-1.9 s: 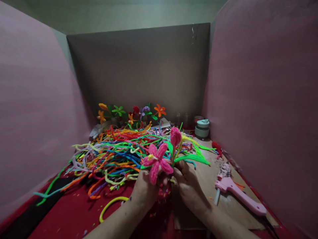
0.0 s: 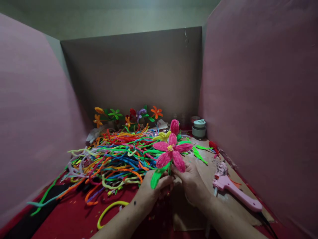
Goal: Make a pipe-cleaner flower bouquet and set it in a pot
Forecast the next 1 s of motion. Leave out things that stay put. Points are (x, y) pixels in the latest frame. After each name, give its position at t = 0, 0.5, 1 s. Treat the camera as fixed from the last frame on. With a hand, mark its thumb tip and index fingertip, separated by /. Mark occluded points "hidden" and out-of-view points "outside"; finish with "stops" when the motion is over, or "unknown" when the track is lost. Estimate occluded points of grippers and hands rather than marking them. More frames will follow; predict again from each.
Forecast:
pink pipe-cleaner flower bouquet: (171, 150) (174, 145) (177, 147)
left hand: (173, 176)/(174, 184) (158, 165)/(163, 180) (161, 170)/(165, 179)
right hand: (170, 165)/(168, 167) (175, 159)/(175, 158) (174, 160)/(169, 157)

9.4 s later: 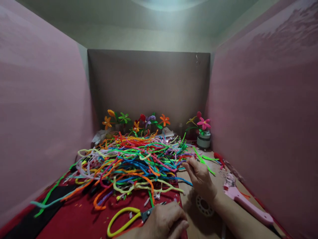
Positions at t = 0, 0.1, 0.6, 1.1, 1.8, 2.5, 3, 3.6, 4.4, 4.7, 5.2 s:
pile of colorful pipe cleaners: (137, 161) (137, 161) (137, 161) (137, 161) (140, 158) (140, 157) (142, 157) (145, 152) (142, 157) (142, 156) (139, 161)
left hand: (185, 224)/(186, 226) (185, 223)/(185, 227) (190, 238)/(188, 238) (191, 234)/(191, 233) (142, 152)/(143, 153) (139, 146)/(141, 141) (139, 163)/(148, 151) (143, 149)/(143, 147) (141, 161)/(145, 150) (134, 161)/(143, 147) (137, 169)/(140, 160)
right hand: (185, 164)/(188, 172) (185, 164)/(189, 173) (189, 161)/(190, 164) (187, 163)/(186, 161) (186, 163)/(184, 163) (186, 164)/(184, 165) (183, 168)/(181, 169) (180, 174)/(179, 179) (179, 176)/(177, 178) (178, 175)/(176, 178) (169, 196)/(164, 190)

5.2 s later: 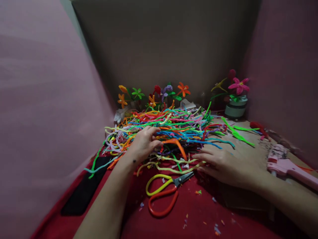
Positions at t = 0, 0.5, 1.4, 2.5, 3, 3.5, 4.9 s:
bunch of pale yellow pipe cleaners: (171, 167) (159, 166) (158, 162) (186, 139) (181, 107) (125, 114) (184, 120)
pile of colorful pipe cleaners: (163, 134) (150, 131) (143, 142) (133, 144) (133, 144) (133, 144) (151, 139)
left hand: (161, 142)/(162, 133) (164, 141)/(169, 135) (145, 127)/(149, 126) (112, 126)/(113, 129) unknown
right hand: (200, 166)/(192, 161) (170, 177)/(166, 169) (171, 166)/(172, 168) (181, 148)/(184, 157) (177, 112)/(175, 118) (121, 127)/(126, 124) (170, 125)/(177, 125)

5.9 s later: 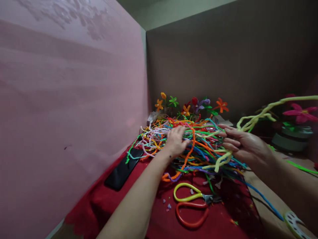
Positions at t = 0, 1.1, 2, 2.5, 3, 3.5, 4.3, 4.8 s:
bunch of pale yellow pipe cleaners: (238, 133) (212, 131) (219, 128) (260, 137) (266, 164) (254, 182) (245, 165) (200, 132)
left hand: (189, 139)/(186, 128) (148, 121)/(146, 120) (136, 84)/(142, 77) (212, 93)/(215, 86) (233, 134)/(234, 142) (237, 142)/(241, 144) (180, 121)/(178, 120) (174, 137)/(172, 137)
right hand: (223, 132)/(220, 127) (204, 136)/(201, 131) (208, 131)/(203, 125) (243, 140)/(221, 141) (246, 165)/(239, 167) (248, 182)/(236, 183) (234, 164)/(238, 172) (192, 129)/(189, 131)

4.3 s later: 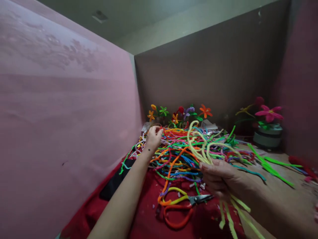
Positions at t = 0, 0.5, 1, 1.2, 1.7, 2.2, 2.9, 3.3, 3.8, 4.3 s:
bunch of pale yellow pipe cleaners: (211, 165) (184, 139) (185, 145) (184, 145) (184, 145) (184, 145) (185, 140) (195, 148) (221, 156) (190, 159)
scissors with yellow and red handles: (183, 204) (183, 204) (183, 204) (183, 204) (183, 204) (183, 204) (183, 204) (183, 204) (190, 197) hidden
left hand: (166, 131)/(165, 130) (164, 145)/(163, 145) (147, 139)/(145, 136) (146, 137)/(145, 135) (145, 140)/(144, 138) (140, 133)/(138, 130) (133, 115)/(135, 117) (188, 154)/(188, 158) (194, 208)/(199, 189) (173, 178)/(178, 172)
right hand: (202, 165)/(208, 172) (178, 136)/(175, 139) (179, 141)/(175, 144) (179, 141)/(175, 144) (179, 141)/(175, 145) (179, 141)/(175, 144) (178, 134)/(174, 135) (189, 138)/(187, 140) (209, 161)/(223, 175) (196, 176)/(196, 181)

